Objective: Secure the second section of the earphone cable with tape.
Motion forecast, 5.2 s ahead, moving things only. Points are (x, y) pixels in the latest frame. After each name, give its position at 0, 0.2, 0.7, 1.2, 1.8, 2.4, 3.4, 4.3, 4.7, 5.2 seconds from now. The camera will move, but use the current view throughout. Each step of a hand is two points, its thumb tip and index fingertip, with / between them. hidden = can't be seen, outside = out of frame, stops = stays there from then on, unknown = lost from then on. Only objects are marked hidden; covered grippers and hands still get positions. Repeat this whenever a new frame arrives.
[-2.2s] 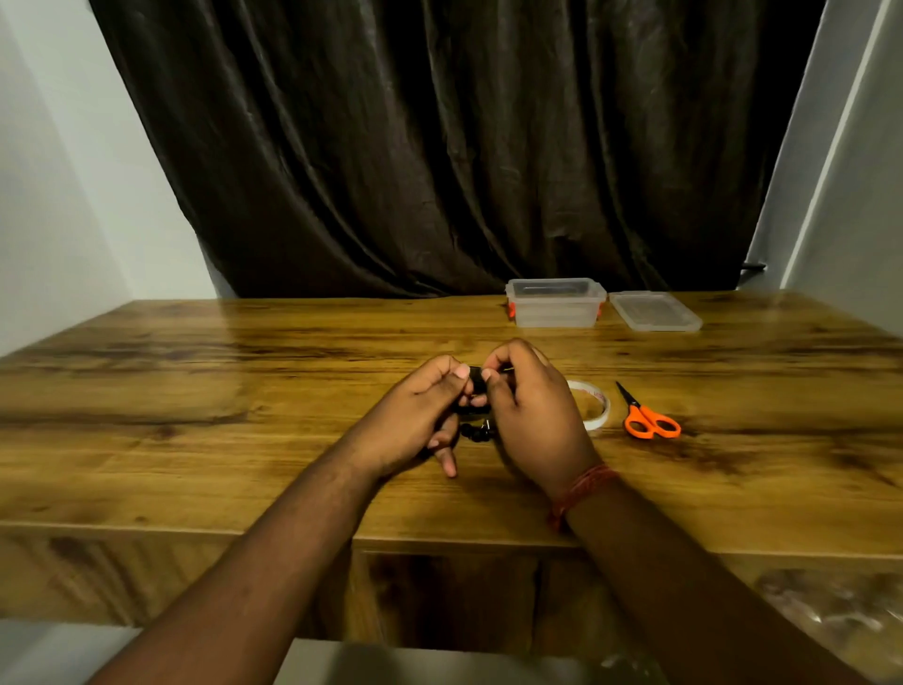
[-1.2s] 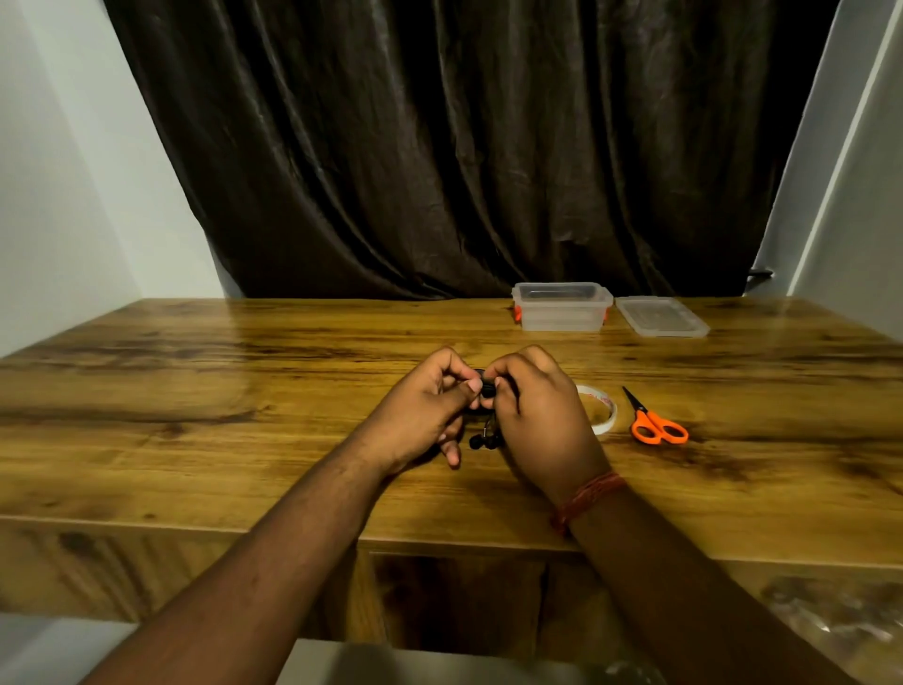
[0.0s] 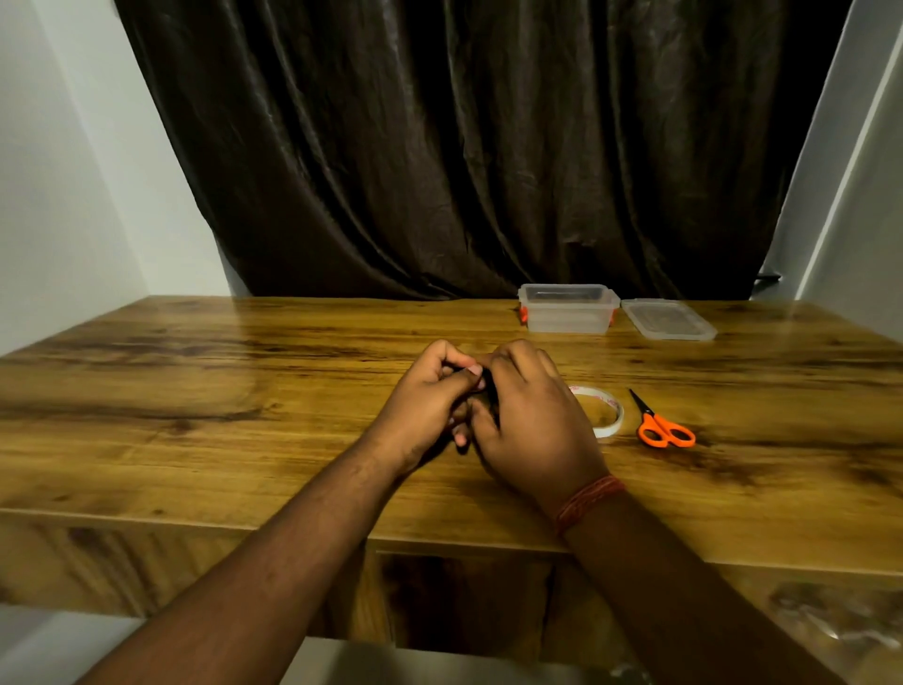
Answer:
coiled black earphones: (485, 393) (484, 394) (488, 394) (488, 393) (485, 398) (494, 393) (490, 388) (502, 401) (522, 411) (524, 418)
left hand: (477, 370)/(475, 366) (477, 374)/(470, 370) (476, 375)/(469, 371) (470, 392)/(470, 372) (465, 391)/(468, 374) (484, 380)/(474, 378) (495, 399)/(483, 385) (496, 386)/(492, 381) (512, 399)/(509, 389) (516, 399)/(512, 396)
right hand: (476, 400)/(480, 368) (473, 414)/(473, 375) (494, 415)/(473, 373) (496, 401)/(479, 367) (490, 407)/(476, 374) (500, 398)/(482, 378) (505, 397)/(489, 381) (505, 391)/(500, 366) (518, 376)/(507, 370) (518, 379)/(523, 361)

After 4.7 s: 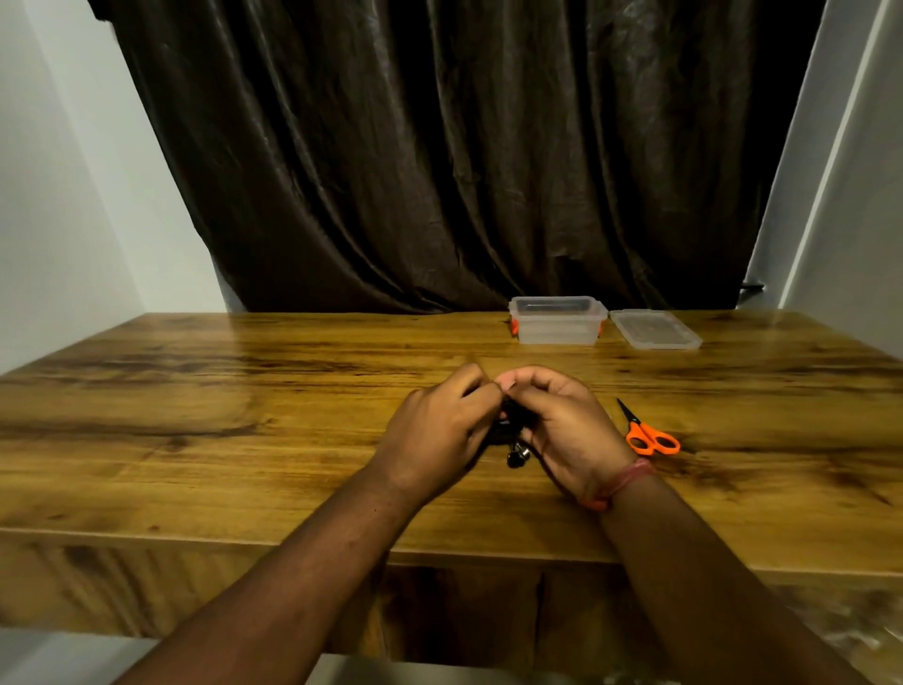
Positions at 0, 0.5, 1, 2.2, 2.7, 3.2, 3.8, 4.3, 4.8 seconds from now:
coiled black earphones: (511, 422) (513, 429) (497, 424) (477, 406) (488, 415) (479, 402) (487, 409) stops
left hand: (501, 410)/(498, 401) (505, 410)/(501, 407) (496, 400)/(490, 402) (467, 383)/(468, 383) (477, 393)/(479, 395) (462, 373)/(463, 375) (478, 391)/(480, 385) stops
right hand: (507, 388)/(496, 382) (507, 390)/(512, 373) (501, 394)/(502, 367) (487, 391)/(486, 367) (489, 396)/(487, 386) (489, 399)/(496, 373) (503, 389)/(500, 376) (489, 399)/(493, 377) (498, 391)/(494, 375)

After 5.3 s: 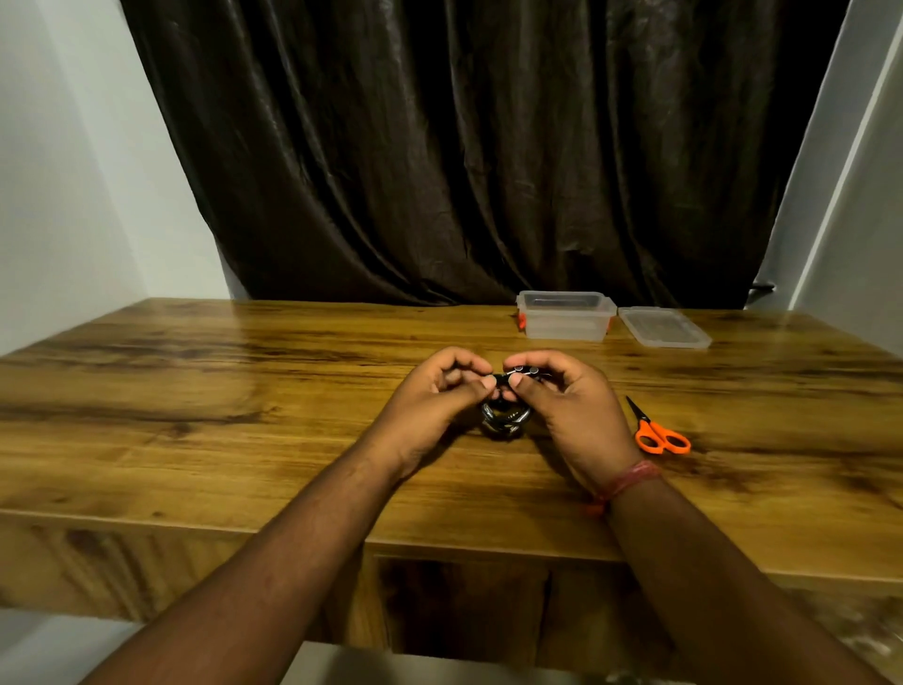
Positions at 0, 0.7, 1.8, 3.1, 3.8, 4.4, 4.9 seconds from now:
coiled black earphones: (505, 403) (504, 394) (452, 333) (492, 367) (472, 358) (465, 363) (465, 355)
roll of clear tape: hidden hidden (499, 378) (515, 390) (518, 376) (541, 378) (527, 374)
left hand: (490, 385)/(492, 373) (466, 359)/(500, 378) (500, 392)/(479, 343) (489, 395)/(507, 390) (487, 379)/(487, 381) (468, 372)/(473, 378) (453, 352)/(457, 357)
right hand: (513, 380)/(506, 363) (515, 378)/(512, 341) (504, 397)/(498, 395) (544, 387)/(528, 388) (545, 384)/(532, 383) (579, 360)/(568, 373) (562, 355)/(556, 368)

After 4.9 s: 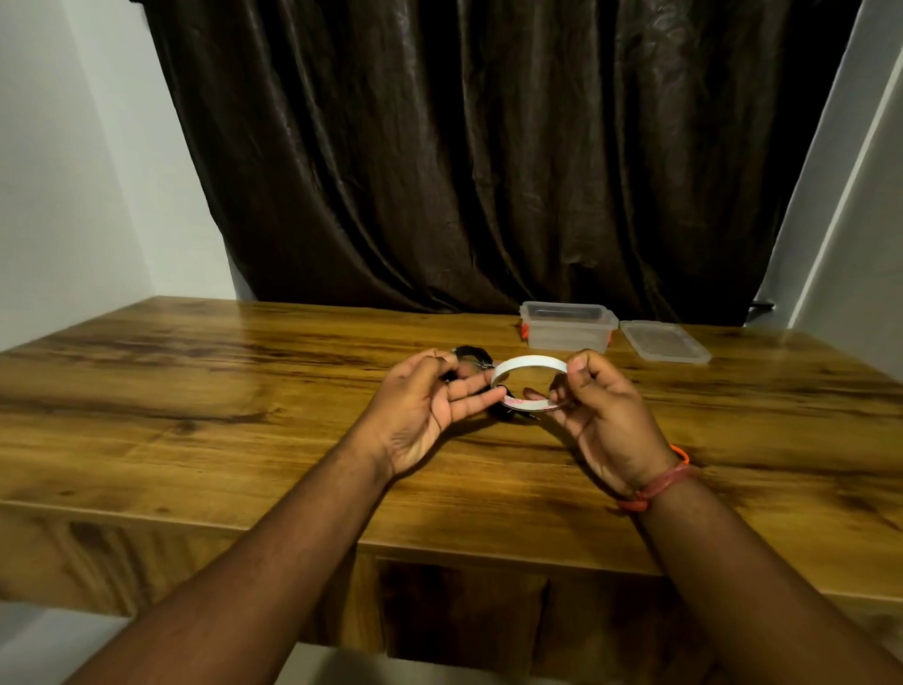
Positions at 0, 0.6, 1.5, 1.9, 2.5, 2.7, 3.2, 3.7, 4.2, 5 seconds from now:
coiled black earphones: (470, 362) (462, 362) (444, 359) (438, 357) (415, 356) (414, 355) (414, 351) (428, 354) (418, 354) (431, 358)
roll of clear tape: (531, 383) (518, 385) (502, 375) (496, 371) (473, 359) (471, 358) (473, 355) (487, 365) (476, 364) (489, 376)
orange-handled scissors: (679, 453) (679, 453) (646, 449) (620, 461) (466, 421) (428, 413) (449, 398) (452, 399) (452, 412) (661, 442)
left hand: (458, 358)/(462, 364) (450, 353)/(456, 360) (435, 354)/(442, 356) (429, 351)/(434, 356) (411, 347)/(414, 350) (410, 346)/(415, 350) (411, 343)/(414, 348) (423, 346)/(426, 352) (416, 346)/(421, 352) (426, 352)/(433, 358)
right hand: (565, 364)/(559, 377) (559, 370)/(541, 383) (648, 456)/(656, 444) (630, 469)/(635, 464) (464, 456)/(461, 444) (431, 439)/(429, 435) (453, 381)/(426, 435) (456, 389)/(433, 419) (447, 411)/(442, 442) (663, 439)/(685, 444)

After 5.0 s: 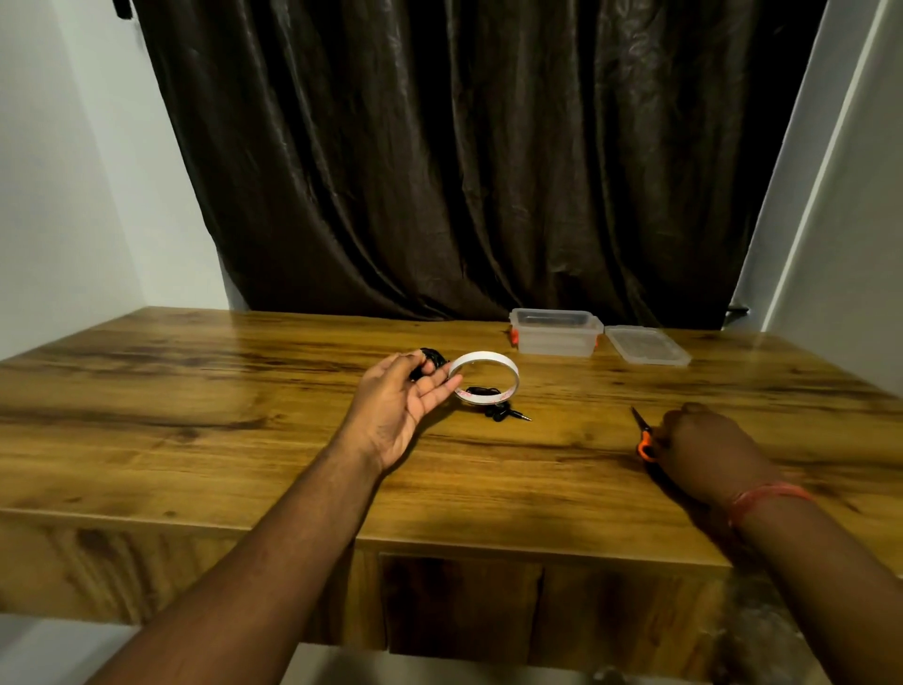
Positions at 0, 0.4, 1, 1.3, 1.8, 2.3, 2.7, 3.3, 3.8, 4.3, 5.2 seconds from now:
coiled black earphones: (427, 363) (441, 368) (450, 375) (454, 389) (459, 392) (472, 398) (475, 403) (481, 408) (477, 408) (490, 409) (492, 412)
roll of clear tape: (484, 379) (496, 389) (558, 406) (581, 419) (586, 421) (606, 421) stops
orange-handled scissors: (645, 438) (652, 439) (665, 442) stops
left hand: (422, 357)/(429, 363) (437, 364)/(443, 368) (439, 364)/(449, 373) (445, 368)/(452, 379) (449, 370)/(457, 380) (463, 381)/(470, 390) (477, 395)/(482, 406) (478, 395)/(483, 406) (471, 379)/(480, 398) (479, 394)/(489, 416) (484, 388)/(487, 412)
right hand: (647, 436)/(667, 441) (593, 409)/(598, 386) (565, 412)/(554, 400) (590, 433)/(573, 414) (600, 441)/(575, 418) (485, 379)/(475, 377) (477, 413)/(482, 404) (489, 405)/(488, 392) (518, 379)/(520, 385) (508, 386)/(511, 392) (504, 386)/(504, 394)

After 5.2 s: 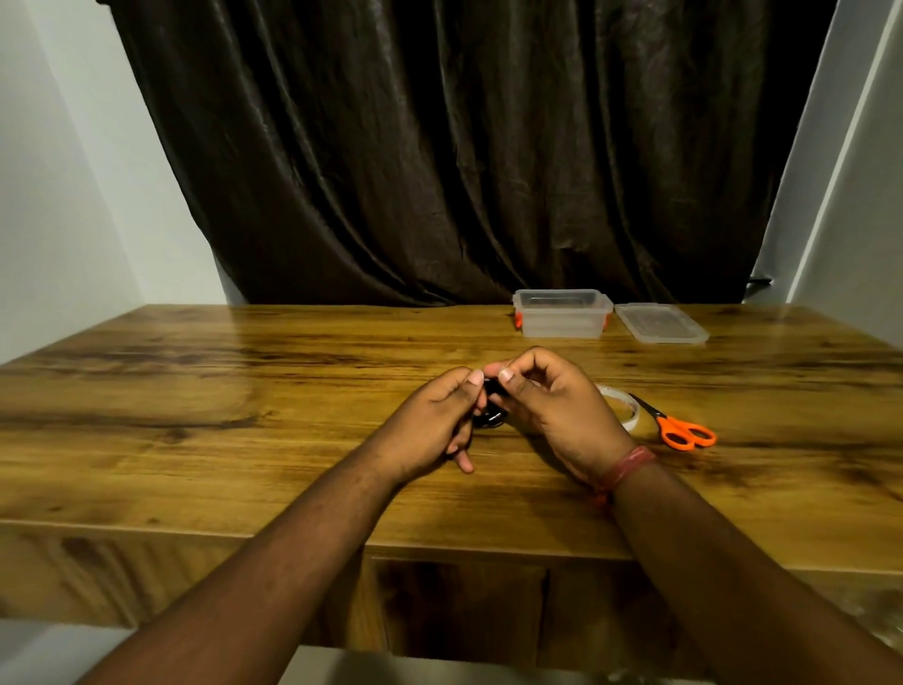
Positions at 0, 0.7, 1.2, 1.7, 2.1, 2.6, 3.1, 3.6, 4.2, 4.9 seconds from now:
left hand: (481, 377)/(486, 402) (493, 387)/(481, 395) (488, 387)/(482, 398) (462, 373)/(461, 379) (480, 386)/(478, 392) (489, 392)/(487, 395) (493, 385)/(493, 390) (484, 379)/(480, 385) stops
right hand: (502, 374)/(503, 383) (494, 383)/(496, 390) (489, 388)/(493, 396) (499, 380)/(499, 387) (488, 386)/(491, 394) (499, 377)/(501, 385) (504, 374)/(506, 385) (519, 366)/(520, 377) (501, 381)/(494, 379) (494, 395)/(487, 384)

